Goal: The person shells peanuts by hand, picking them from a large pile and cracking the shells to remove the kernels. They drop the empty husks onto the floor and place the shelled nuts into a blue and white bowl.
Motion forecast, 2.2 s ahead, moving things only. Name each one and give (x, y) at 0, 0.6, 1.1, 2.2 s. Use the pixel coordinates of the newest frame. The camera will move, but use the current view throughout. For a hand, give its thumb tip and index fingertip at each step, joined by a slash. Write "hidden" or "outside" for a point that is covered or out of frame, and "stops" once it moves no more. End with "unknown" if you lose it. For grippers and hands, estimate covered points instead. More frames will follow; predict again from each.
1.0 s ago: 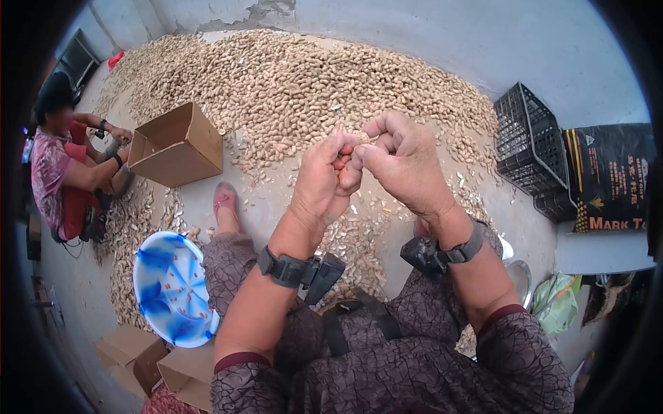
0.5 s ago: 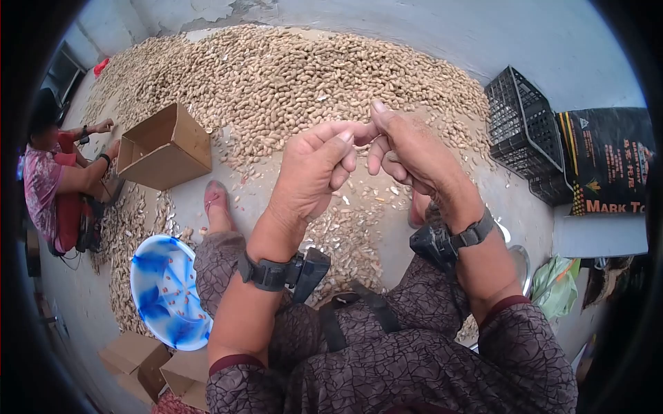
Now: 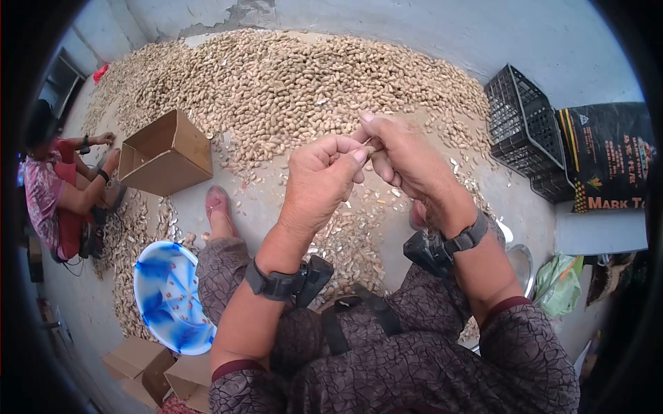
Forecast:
peanut pod: (368, 149) (352, 142) (342, 141) (346, 154)
left hand: (365, 153)/(370, 153) (343, 144)/(358, 135) (328, 139)/(346, 144) (337, 153)/(344, 144)
right hand: (371, 114)/(363, 154) (362, 139)/(363, 140) (348, 146)/(350, 135) (359, 153)/(358, 156)

